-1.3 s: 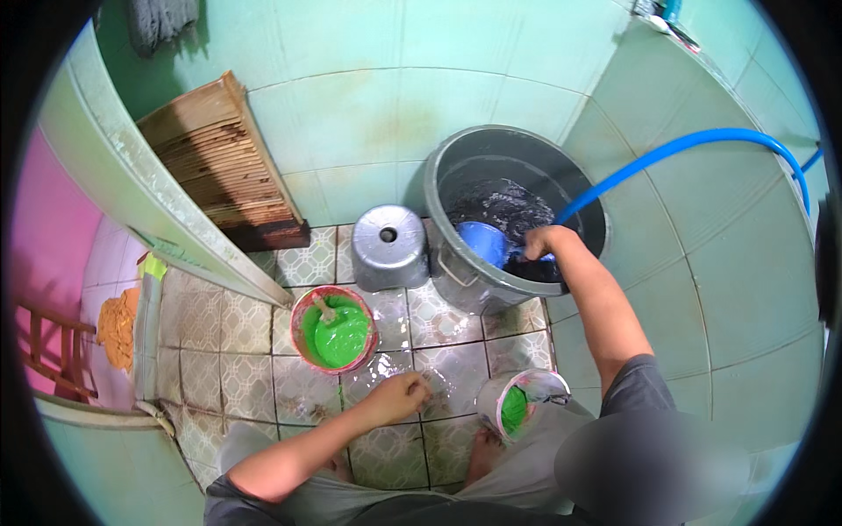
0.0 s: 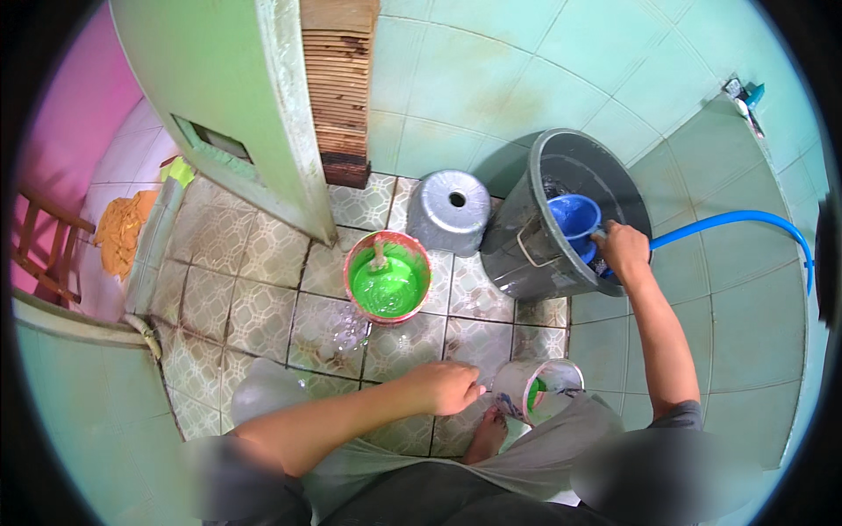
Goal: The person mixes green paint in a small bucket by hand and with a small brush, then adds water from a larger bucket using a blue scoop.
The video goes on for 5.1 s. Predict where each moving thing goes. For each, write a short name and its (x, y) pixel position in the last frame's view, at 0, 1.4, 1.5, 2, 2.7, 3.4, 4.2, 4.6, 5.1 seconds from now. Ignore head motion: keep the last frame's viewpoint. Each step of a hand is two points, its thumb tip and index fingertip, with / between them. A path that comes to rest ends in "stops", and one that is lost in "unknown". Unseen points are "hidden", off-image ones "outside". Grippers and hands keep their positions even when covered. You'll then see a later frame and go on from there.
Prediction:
blue plastic water scoop: (574, 222) (514, 238) (489, 254) (449, 279) (448, 279) (443, 274) (597, 174) (573, 214) (570, 208)
left hand: (483, 387)/(464, 384) (484, 413)/(467, 404) (484, 416)/(467, 408) (478, 426)/(465, 413) (477, 425)/(464, 412) (481, 427)/(467, 415) (453, 417)/(438, 407) (444, 413)/(430, 400) (425, 399)/(413, 391)
right hand: (594, 238)/(611, 232) (595, 270)/(606, 260) (569, 285)/(583, 272) (519, 298)/(534, 279) (519, 301)/(538, 290) (510, 296)/(529, 287) (659, 224)/(656, 226) (597, 232)/(605, 226) (629, 256)/(633, 252)

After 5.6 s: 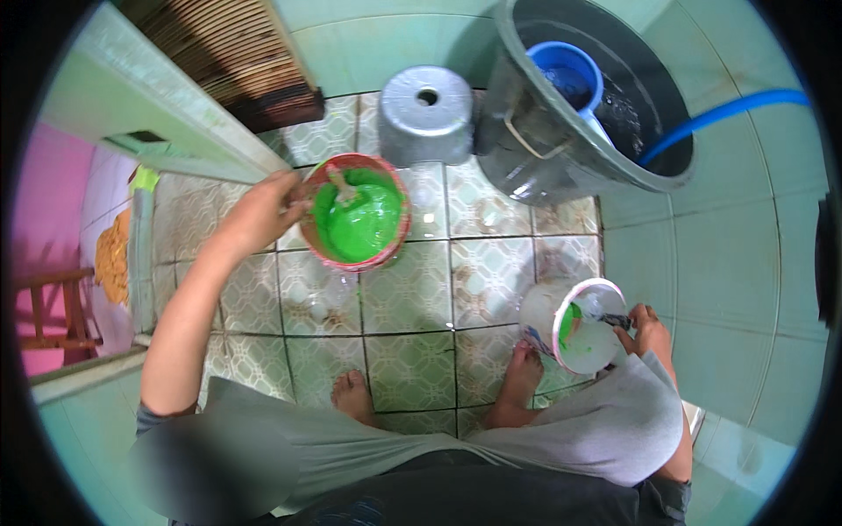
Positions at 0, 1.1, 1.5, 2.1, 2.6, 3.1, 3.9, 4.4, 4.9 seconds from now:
small red paint bucket: (354, 212) (367, 213) (365, 211) (363, 210) (369, 214) (393, 237) (387, 222) (391, 227) (396, 229)
black-handled paintbrush: (608, 317) (652, 287) (450, 209) (384, 218) (388, 211) (399, 218) (392, 251) stops
left hand: (306, 207)/(297, 197) (332, 178)/(328, 172) (333, 183)/(333, 179) (322, 181)/(321, 173) (323, 183)/(322, 176) (352, 204)/(348, 195) (351, 196)/(349, 179) (353, 202)/(351, 186) (355, 203)/(353, 185)
right hand: (618, 331)/(632, 316) (701, 293)/(705, 277) (523, 217)/(521, 184) (393, 223)/(392, 204) (396, 223)/(395, 209) (402, 229)/(408, 219) (404, 259)/(401, 245) stops

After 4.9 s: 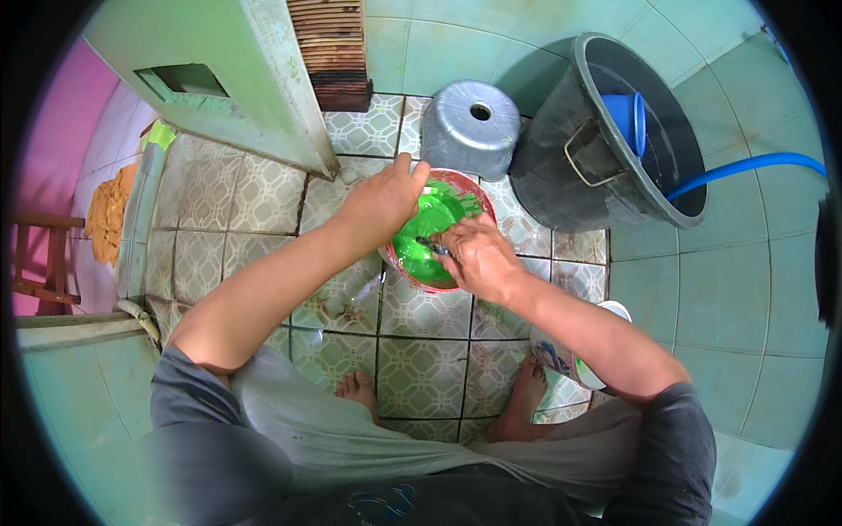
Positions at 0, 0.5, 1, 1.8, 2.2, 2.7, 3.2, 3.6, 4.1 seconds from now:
small red paint bucket: (439, 230) (436, 228) (429, 212) (428, 212) (427, 223) (419, 219) (402, 227) (417, 231) (412, 233)
black-handled paintbrush: (435, 246) (433, 234) (429, 212) (445, 227) (431, 246) hidden hidden hidden hidden
left hand: (410, 195)/(412, 177) (405, 198)/(409, 175) (405, 179)/(413, 159) (401, 180)/(408, 162) (394, 192)/(397, 173) (384, 192)/(383, 173) (381, 193)/(379, 176) (386, 196)/(377, 191) (372, 207)/(365, 204)
right hand: (444, 255)/(443, 241) (439, 245)/(439, 230) (438, 224)/(434, 206) (451, 238)/(454, 226) (435, 258)/(442, 245) (455, 199)/(453, 188) (789, 182)/(778, 91) unknown

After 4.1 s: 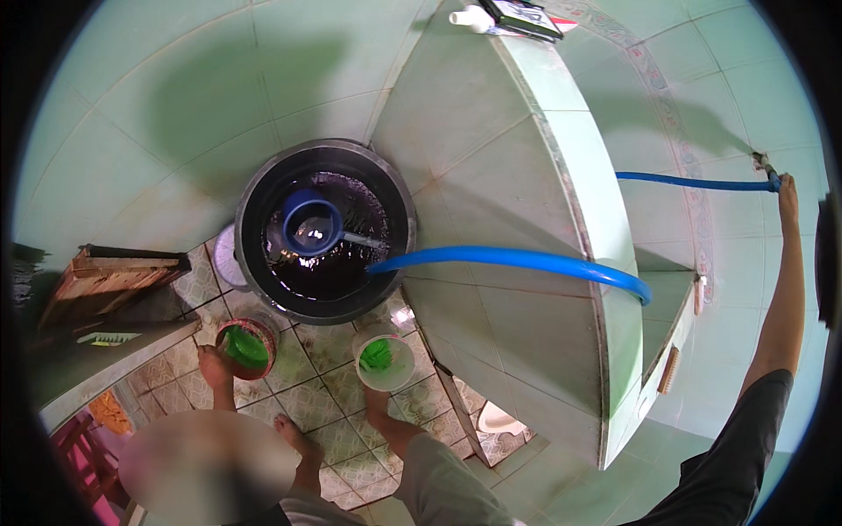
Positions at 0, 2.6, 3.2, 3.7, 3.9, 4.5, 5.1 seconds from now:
black-handled paintbrush: hidden (249, 341) (264, 343) (253, 333) (257, 352) (263, 358) (263, 336)
left hand: (220, 350)/(217, 350) (222, 334)/(214, 329) (233, 338)/(226, 333) (234, 340)/(228, 333) (230, 340)/(224, 335) (235, 341)/(228, 333) (238, 342)/(231, 336)
right hand: (784, 169)/(779, 169) (251, 332)/(244, 326) (273, 339)/(269, 332) (266, 340)/(264, 336) (270, 351)/(267, 348) (275, 359)/(274, 356) (275, 343)/(274, 339)

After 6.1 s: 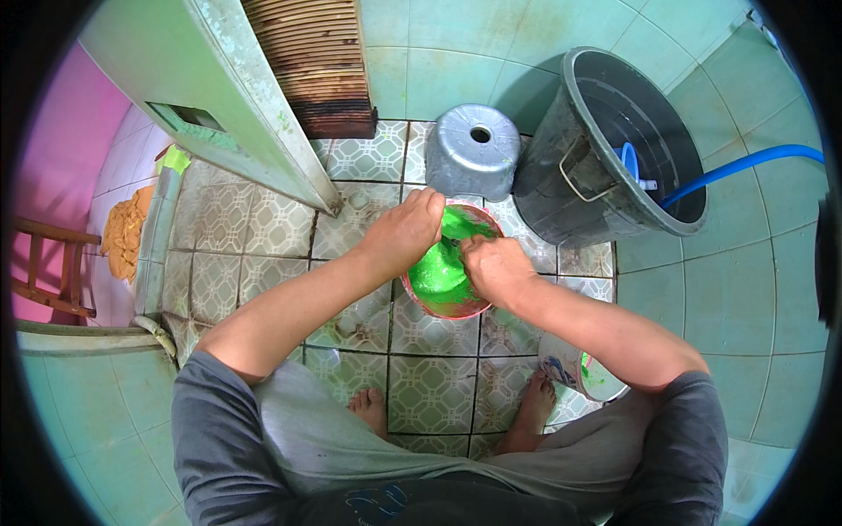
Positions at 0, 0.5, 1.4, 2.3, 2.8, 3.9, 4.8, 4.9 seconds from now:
black-handled paintbrush: (459, 246) (458, 269) (438, 265) (457, 255) (454, 266) (469, 260) (455, 276) (459, 277)
left hand: (437, 227)/(434, 208) (435, 223)/(431, 207) (423, 222)/(416, 208) stops
right hand: (472, 266)/(473, 255) (472, 285)/(478, 280) (449, 275)/(459, 272) (461, 262)/(473, 257) (457, 270)/(468, 263) (471, 268)/(482, 258) (459, 280)/(470, 271) (467, 281)/(479, 272)

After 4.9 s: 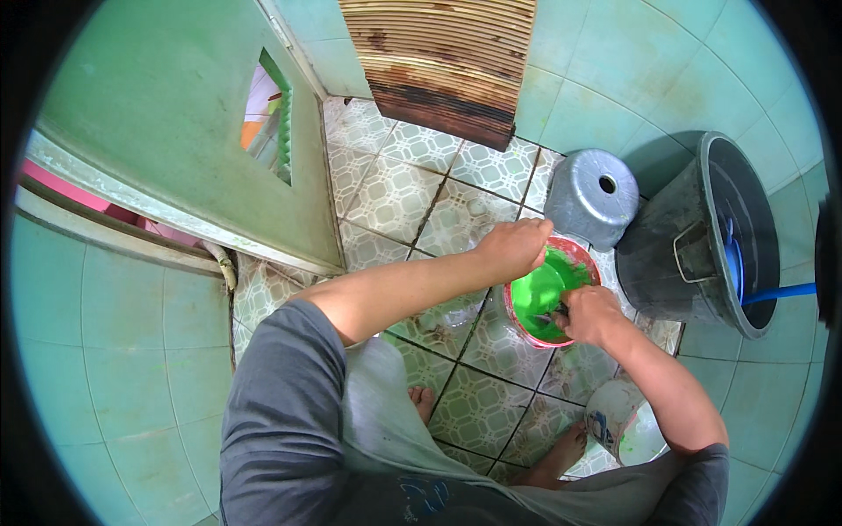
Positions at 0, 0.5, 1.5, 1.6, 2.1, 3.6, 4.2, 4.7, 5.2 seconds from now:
small red paint bucket: (551, 291) (549, 290) (555, 290) (554, 290) (555, 289) (521, 272) (543, 284) (550, 275) (552, 282)
black-handled paintbrush: (554, 313) (553, 303) (549, 300) (553, 311) (547, 309) hidden hidden (556, 244) (542, 294)
left hand: (542, 254)/(538, 237) (540, 250)/(541, 235) (543, 253)/(542, 237) (543, 253)/(541, 237) (546, 250)/(541, 235) (512, 225)/(510, 218) (528, 240)/(523, 228) (545, 240)/(546, 226) (546, 246)/(543, 232)
right hand: (560, 319)/(572, 314) (561, 311)/(570, 302) (553, 305)/(562, 298) (554, 317)/(563, 309) (550, 315)/(560, 305) (520, 282)/(523, 272) (573, 296)/(570, 299) (565, 271)/(562, 261) (546, 304)/(553, 311)

